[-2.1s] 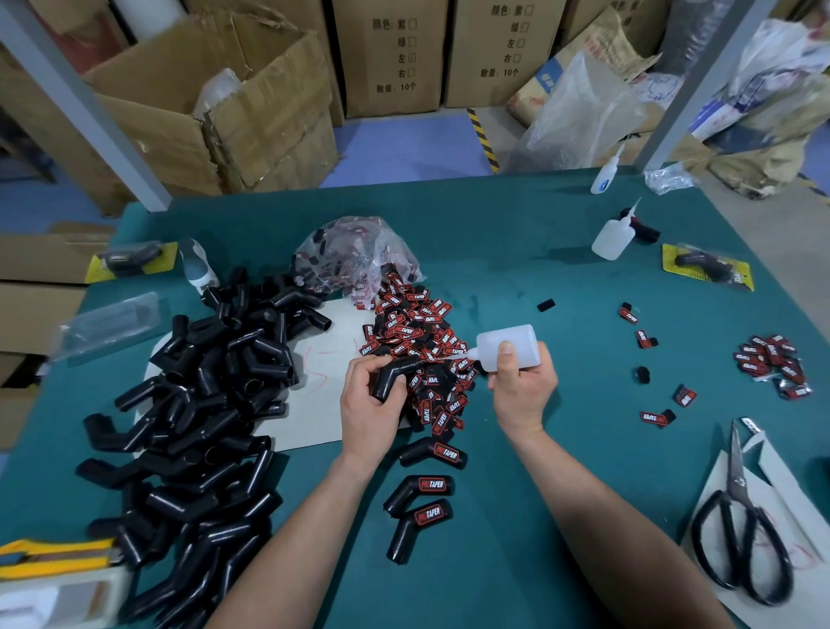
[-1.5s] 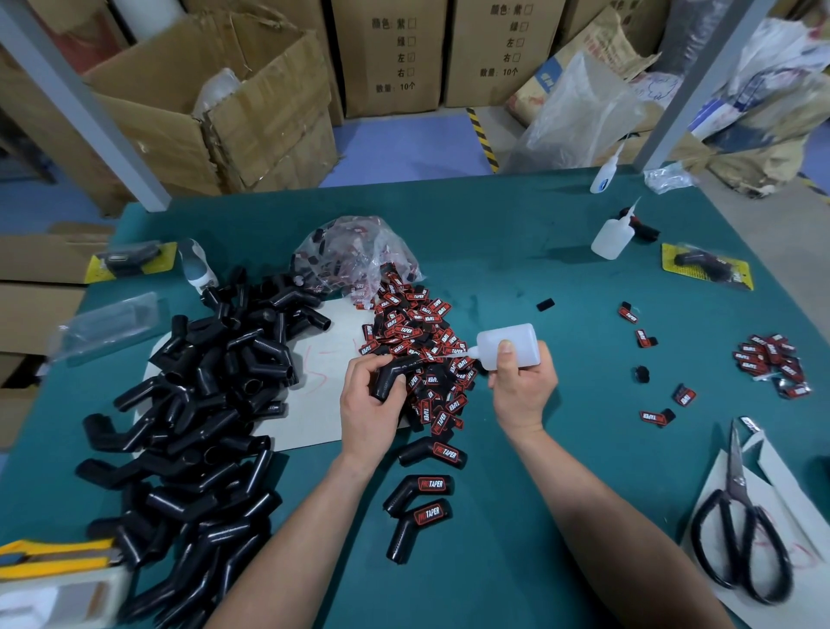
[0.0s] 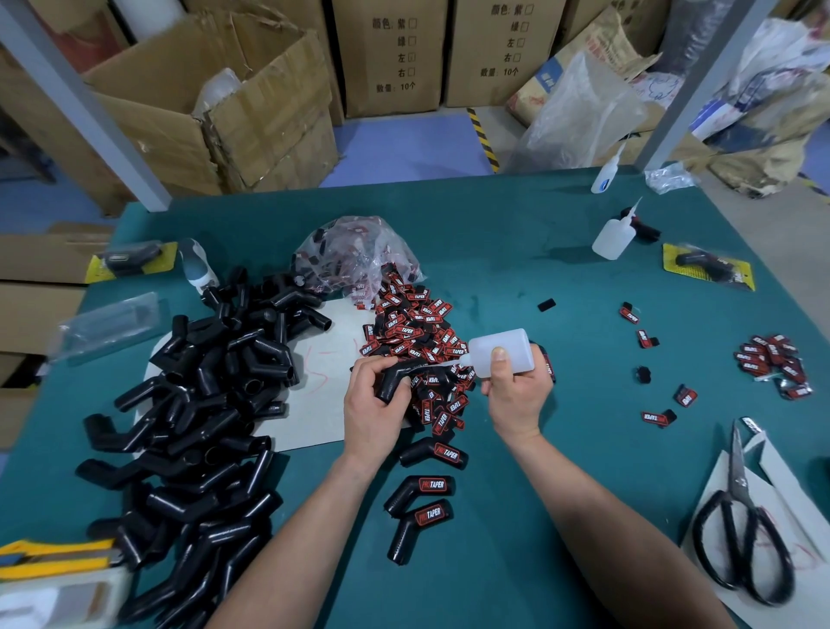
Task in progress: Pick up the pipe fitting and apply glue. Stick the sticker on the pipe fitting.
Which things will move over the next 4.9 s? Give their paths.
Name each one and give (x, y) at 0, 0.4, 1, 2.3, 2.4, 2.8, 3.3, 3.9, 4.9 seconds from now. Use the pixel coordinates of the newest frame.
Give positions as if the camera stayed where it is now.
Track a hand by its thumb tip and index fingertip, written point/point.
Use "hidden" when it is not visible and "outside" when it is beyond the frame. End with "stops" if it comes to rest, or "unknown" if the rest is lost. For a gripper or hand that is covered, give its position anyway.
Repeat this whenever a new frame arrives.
black angled pipe fitting: (396, 374) (395, 373) (394, 371) (392, 368) (392, 367) (381, 361) (393, 366) stops
white glue squeeze bottle: (499, 353) (503, 351) (505, 349) (494, 332) stops
left hand: (405, 381)/(399, 362) (403, 380)/(397, 362) (403, 377)/(398, 357) (401, 373)/(391, 352) (401, 373)/(390, 353) (386, 367)/(375, 351) (398, 374)/(387, 354) (404, 375)/(393, 359) (410, 380)/(398, 367)
right hand: (499, 345)/(501, 358) (502, 344)/(506, 359) (506, 343)/(508, 356) (484, 339)/(494, 324) (484, 339)/(494, 324) (460, 359)/(460, 348) (422, 385)/(424, 379) (426, 377)/(425, 366) (438, 384)/(426, 378)

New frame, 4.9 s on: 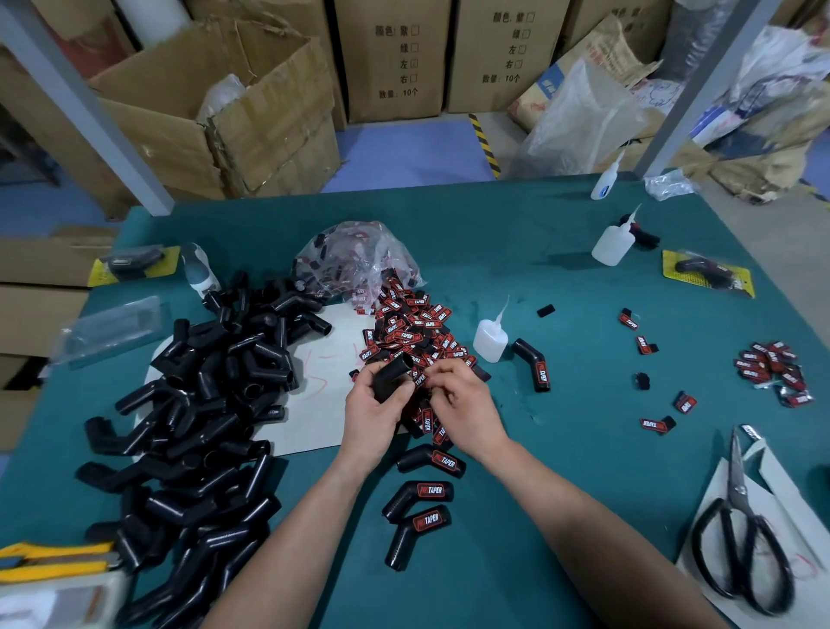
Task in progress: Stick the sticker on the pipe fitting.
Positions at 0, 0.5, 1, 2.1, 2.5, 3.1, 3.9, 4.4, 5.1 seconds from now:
black angled pipe fitting: (392, 374) (397, 377) (402, 375) (405, 376) (406, 378) (406, 379) (405, 379) (407, 384) (408, 385)
left hand: (409, 385)/(398, 371) (412, 387)/(402, 369) (408, 383)/(399, 363) (411, 383)/(406, 358) (413, 382)/(405, 356) (412, 385)/(411, 363) (413, 382)/(409, 356) (419, 387)/(414, 361) (419, 390)/(414, 363)
right hand: (437, 389)/(426, 383) (431, 384)/(428, 360) (452, 362)/(449, 355) (453, 367)/(453, 360) (449, 371)/(448, 367) (454, 362)/(450, 356) (454, 363)/(450, 360) (438, 374)/(434, 369) (435, 377)/(431, 371)

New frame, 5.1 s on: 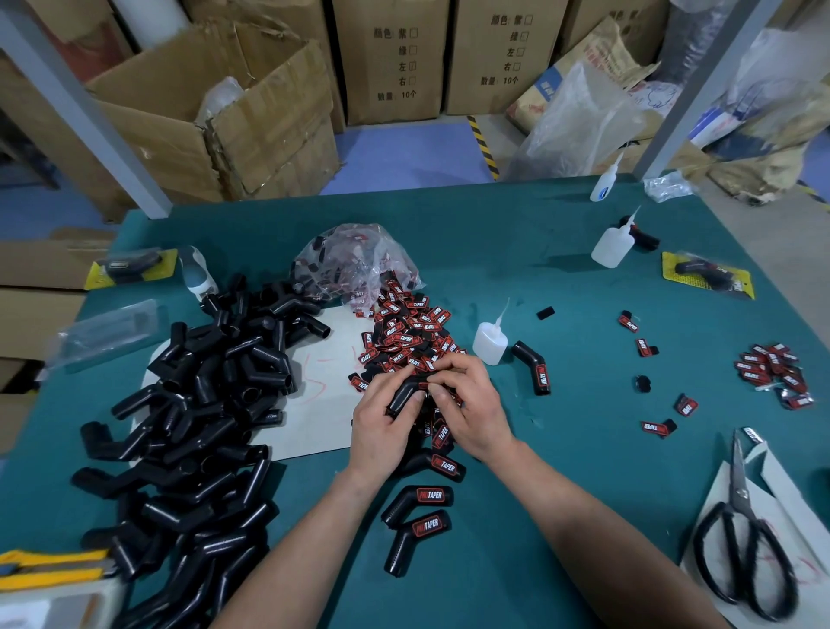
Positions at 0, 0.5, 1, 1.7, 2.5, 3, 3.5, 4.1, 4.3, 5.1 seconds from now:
right hand: (434, 381)/(430, 375) (432, 381)/(429, 373) (432, 382)/(429, 375) (446, 369)/(442, 358) (419, 387)/(423, 365) (437, 376)/(434, 374) (423, 387)/(421, 391) stops

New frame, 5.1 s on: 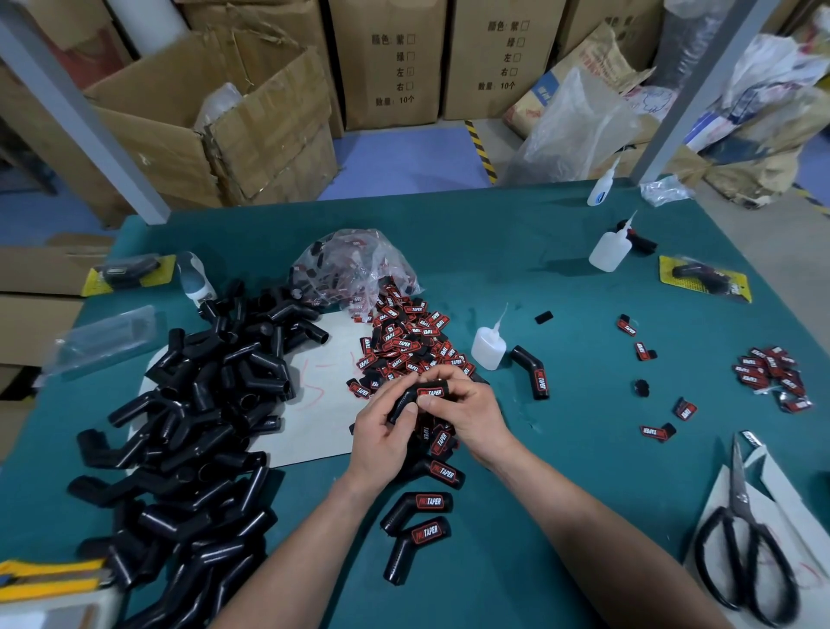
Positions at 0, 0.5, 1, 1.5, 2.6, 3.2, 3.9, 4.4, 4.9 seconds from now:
left hand: (410, 403)/(416, 373) (407, 402)/(415, 373) (411, 398)/(414, 376) (410, 399)/(410, 379) (407, 397)/(411, 388) (404, 401)/(409, 394) (416, 399)/(419, 392) (415, 399)/(417, 390) (409, 394)/(412, 382)
right hand: (420, 399)/(418, 391) (421, 395)/(419, 401) (420, 392)/(426, 403) (419, 394)/(418, 400) (415, 399)/(416, 402) (418, 398)/(426, 416) (427, 394)/(429, 413) (430, 386)/(425, 399) (425, 393)/(418, 398)

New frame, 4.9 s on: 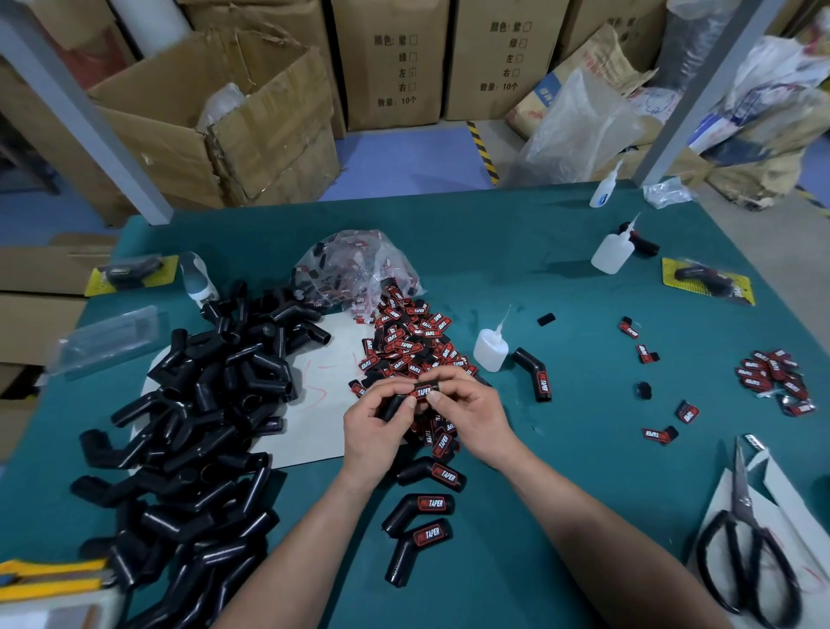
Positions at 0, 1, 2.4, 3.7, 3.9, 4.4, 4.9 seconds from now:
left hand: (411, 395)/(414, 384) (422, 402)/(420, 390) (424, 402)/(425, 386) (426, 407)/(418, 385) (428, 407)/(425, 392) (423, 401)/(422, 392) (416, 401)/(418, 386)
right hand: (428, 395)/(420, 399) (433, 393)/(437, 409) (433, 390)/(436, 409) (430, 396)/(418, 397) (429, 398)/(418, 396) (436, 388)/(437, 400) (433, 399)/(436, 406)

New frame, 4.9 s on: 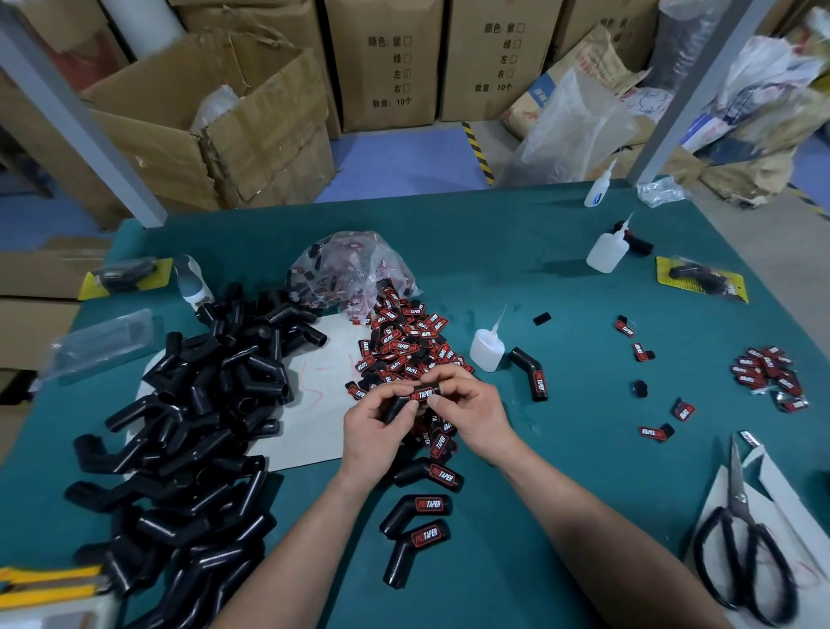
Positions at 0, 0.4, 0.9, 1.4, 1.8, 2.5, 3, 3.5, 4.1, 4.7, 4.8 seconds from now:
red and black logo sticker: (425, 392) (431, 396) (433, 395) (423, 393) (428, 396) (428, 399) (433, 401) (438, 403) (436, 401) (428, 398) (429, 399)
left hand: (413, 402)/(414, 387) (412, 409)/(415, 394) (409, 403)/(419, 391) (414, 399)/(411, 388) (419, 402)/(416, 391) (421, 405)/(420, 392) (424, 408)/(421, 388) (426, 415)/(419, 387) (423, 410)/(417, 386) stops
right hand: (429, 399)/(433, 406) (420, 398)/(416, 396) (420, 402)/(416, 396) (429, 393)/(431, 399) (432, 395)/(436, 409) (431, 395)/(435, 410) (427, 396)/(421, 402) (423, 405)/(414, 399) (420, 402)/(411, 395) (437, 391)/(435, 399) (438, 392)/(437, 399)

